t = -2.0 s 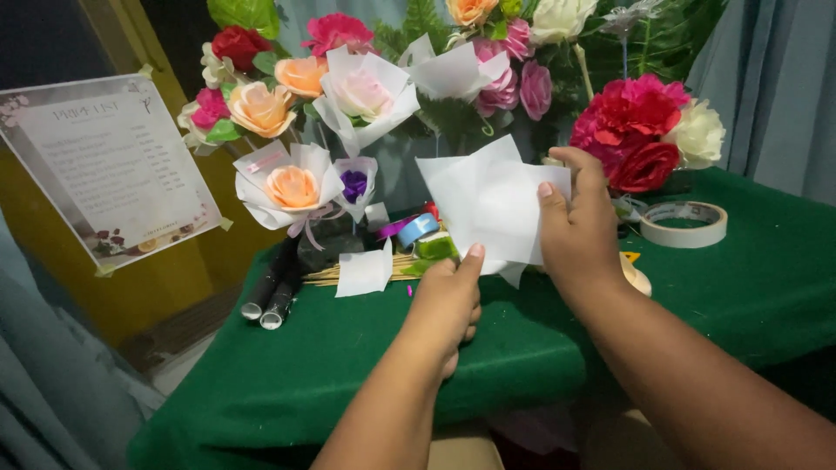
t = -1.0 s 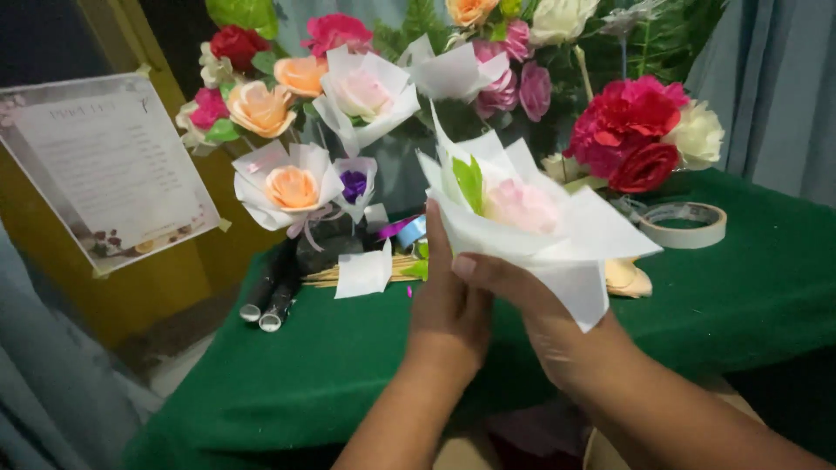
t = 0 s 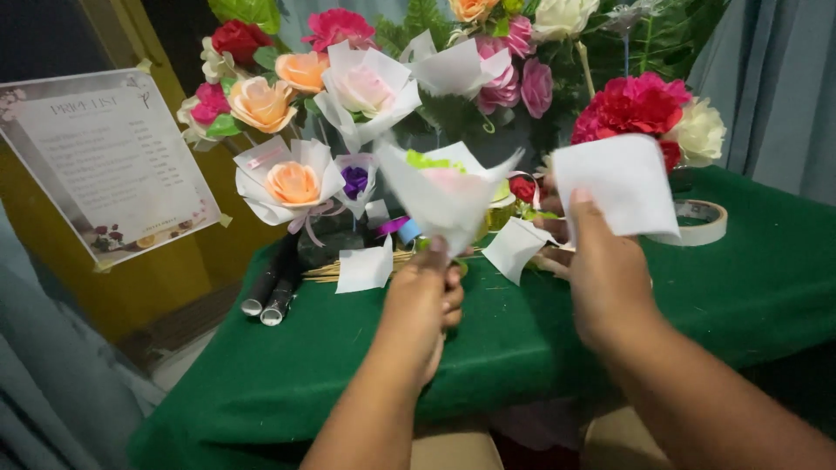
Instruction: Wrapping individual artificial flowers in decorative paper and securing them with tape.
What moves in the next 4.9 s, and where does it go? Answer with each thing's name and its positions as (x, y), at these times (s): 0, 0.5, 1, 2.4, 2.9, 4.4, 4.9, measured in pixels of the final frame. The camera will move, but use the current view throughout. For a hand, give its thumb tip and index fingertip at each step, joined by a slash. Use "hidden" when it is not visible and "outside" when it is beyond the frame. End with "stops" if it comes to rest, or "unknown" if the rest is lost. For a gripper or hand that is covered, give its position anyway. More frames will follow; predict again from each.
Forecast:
pink rose wrapped in white paper: (444, 189) (468, 212) (469, 214) (501, 194) (425, 177) (448, 183) (471, 166)
white wrapping paper sheet: (614, 185) (471, 288) stops
white wrapping paper sheet: hidden hidden hidden hidden hidden (446, 271) (454, 235)
left hand: (436, 234)/(468, 252) (452, 239)/(475, 268) (456, 259)/(481, 270) (455, 248)/(465, 252) (420, 242)/(415, 246) (456, 257)/(454, 244) (430, 252)/(422, 230)
right hand: (581, 193)/(546, 200) (532, 199)/(544, 148) (510, 219)/(508, 192) (591, 68)/(561, 121) (529, 214)/(526, 247) (513, 262)/(504, 268) (521, 246)/(520, 256)

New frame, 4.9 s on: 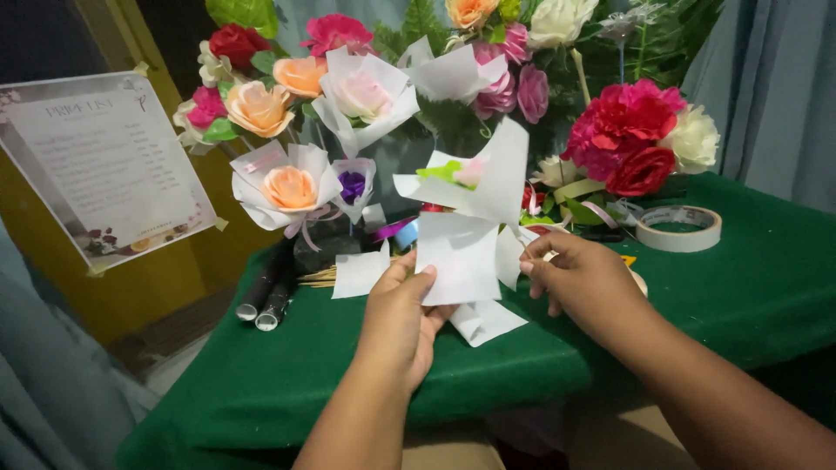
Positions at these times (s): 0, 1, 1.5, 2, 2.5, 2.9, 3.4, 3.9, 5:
pink rose wrapped in white paper: (473, 180) (562, 121) (702, 130) (661, 69) (424, 230) (334, 256) stops
white wrapping paper sheet: (457, 258) (512, 223) (531, 228) (400, 281) (277, 317) stops
peach artificial flower head: (636, 281) (636, 281) (636, 281) (636, 281) (636, 281) (577, 271) (649, 232) (633, 243) (633, 243)
masking tape roll with red core: (542, 232) (542, 232) (542, 232) (542, 232) (542, 232) (542, 232) (542, 232) (534, 246) (495, 244)
green artificial leaf sprig: hidden hidden hidden hidden hidden (522, 265) (522, 265) (537, 279) (538, 278)
left hand: (429, 269)/(421, 245) (458, 284)/(481, 269) (483, 301)/(487, 266) (367, 273)/(372, 252) (335, 211)/(332, 183) (505, 329)/(517, 308) (402, 331)/(420, 346) (393, 276)/(414, 266) (477, 229)/(475, 213)
right hand: (525, 263)/(524, 274) (549, 240)/(541, 249) (588, 215)/(571, 206) (590, 156)/(582, 166) (425, 315)/(431, 298) (587, 283)/(562, 253) (618, 200)/(622, 211) (543, 240)/(539, 228) (516, 221)/(508, 215)

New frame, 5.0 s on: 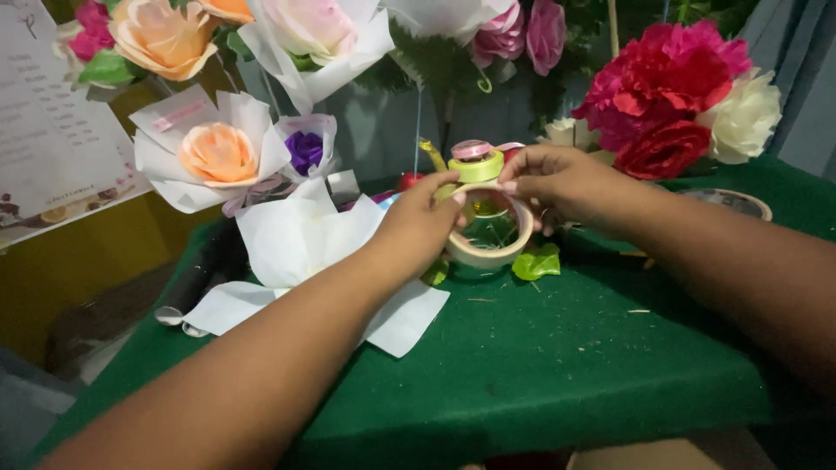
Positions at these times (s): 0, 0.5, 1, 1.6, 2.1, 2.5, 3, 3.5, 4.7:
masking tape roll with red core: (489, 226) (453, 243) (452, 247) (453, 240) (447, 233) (444, 223) (477, 195) (484, 149) (471, 209)
small black-handled scissors: hidden hidden hidden hidden (572, 234) (571, 205) (531, 149) (546, 128) (515, 161)
green artificial leaf sprig: (533, 257) (523, 247) (525, 261) (525, 240) stops
left hand: (467, 202)/(465, 180) (441, 207)/(435, 182) (439, 209)/(436, 187) (438, 203)/(438, 181) (443, 194)/(444, 173) (430, 197)/(437, 164) (463, 191)/(453, 128) (467, 199)/(468, 149) (469, 192)/(473, 187)
right hand: (512, 192)/(503, 184) (523, 206)/(510, 186) (494, 231)/(485, 204) (563, 224)/(572, 223) (567, 247)/(587, 227) (568, 200)/(574, 208) (516, 186)/(516, 129) (530, 158)/(530, 114) (497, 196)/(508, 134)

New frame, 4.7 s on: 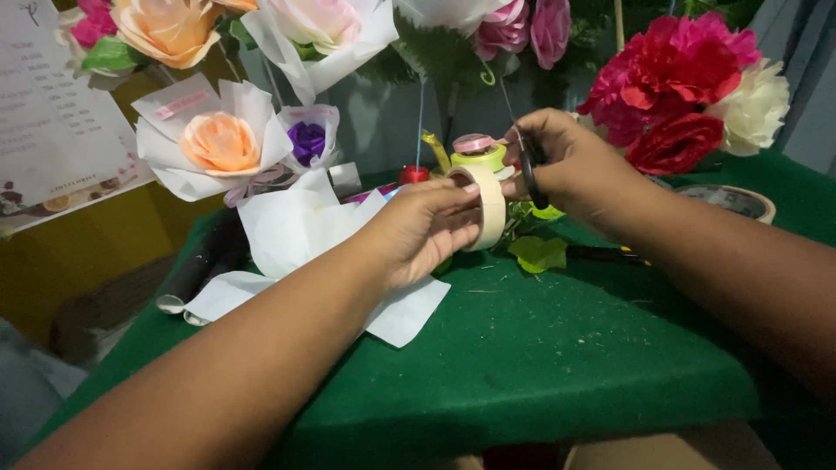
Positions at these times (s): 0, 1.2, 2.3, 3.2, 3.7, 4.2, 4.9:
masking tape roll with red core: (479, 208) (458, 217) (477, 225) stops
small black-handled scissors: (528, 159) (542, 161) (501, 180) (506, 165) (502, 168) (515, 165) (500, 165)
left hand: (476, 190)/(479, 184) (479, 224)/(443, 195) (484, 216)/(466, 162) (475, 209)/(461, 156) (474, 210)/(461, 160) (475, 215)/(460, 160) (479, 202)/(464, 161)
right hand: (505, 195)/(517, 131) (545, 194)/(536, 151) (508, 193)/(487, 148) (491, 220)/(499, 159) (490, 212)/(494, 158) (506, 190)/(509, 146) (501, 190)/(496, 151)

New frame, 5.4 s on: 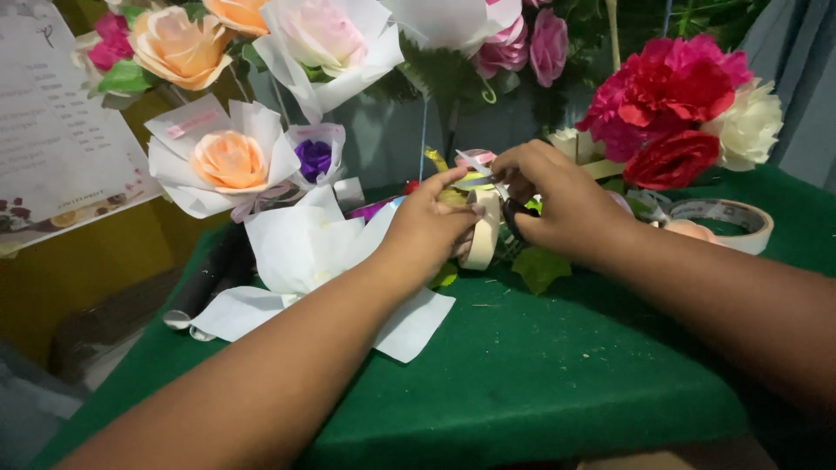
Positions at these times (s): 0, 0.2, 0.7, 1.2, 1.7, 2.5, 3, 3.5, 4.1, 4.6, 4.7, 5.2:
small black-handled scissors: (499, 184) (501, 183) (502, 188) (516, 162) (505, 196) (508, 174) (545, 148) (503, 187) (565, 143) (540, 152) (539, 153) (549, 149)
left hand: (484, 216)/(470, 174) (497, 211)/(479, 174) (491, 218)/(480, 180) (490, 214)/(476, 177) (492, 206)/(474, 167) (495, 204)/(476, 160) (479, 215)/(473, 161) (494, 226)/(486, 163) (485, 228)/(479, 154) (475, 225)/(471, 164) (475, 225)/(472, 165) (475, 224)/(480, 168)
right hand: (511, 207)/(496, 170) (512, 208)/(498, 167) (512, 204)/(497, 165) (503, 201)/(512, 154) (518, 212)/(496, 176) (520, 202)/(508, 172) (518, 187)/(537, 134) (510, 209)/(495, 169) (541, 183)/(559, 137) (530, 198)/(537, 144) (528, 198)/(534, 150) (538, 192)/(543, 148)

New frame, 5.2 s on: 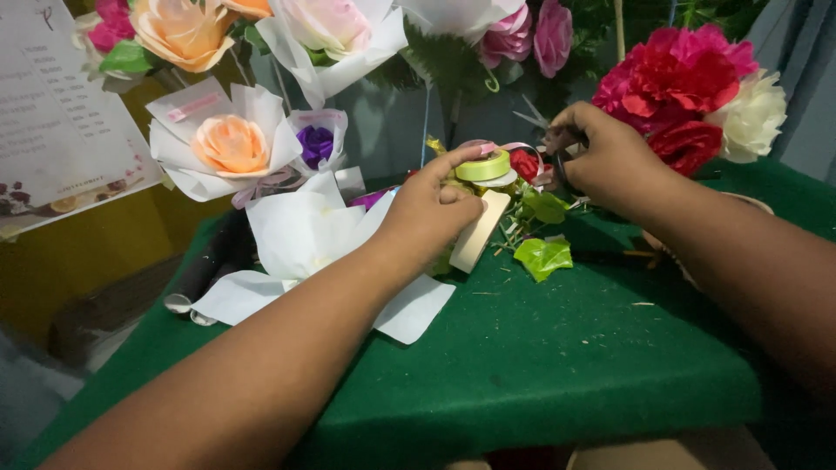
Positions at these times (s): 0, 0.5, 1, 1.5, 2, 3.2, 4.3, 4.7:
small black-handled scissors: (554, 134) (554, 137) (551, 149) (556, 151) (554, 148) (533, 159) (562, 152) (535, 154)
left hand: (479, 208)/(485, 153) (479, 208)/(487, 159) (477, 208)/(482, 162) (477, 208)/(483, 164) (477, 211)/(488, 165) (500, 210)/(490, 158) (491, 214)/(488, 166) (511, 215)/(498, 166)
right hand: (543, 178)/(548, 134) (543, 176)/(552, 136) (556, 191)/(550, 150) (554, 191)/(555, 148) (556, 191)/(549, 152) (521, 188)/(527, 148) (527, 174)/(545, 140) (514, 199)/(528, 144)

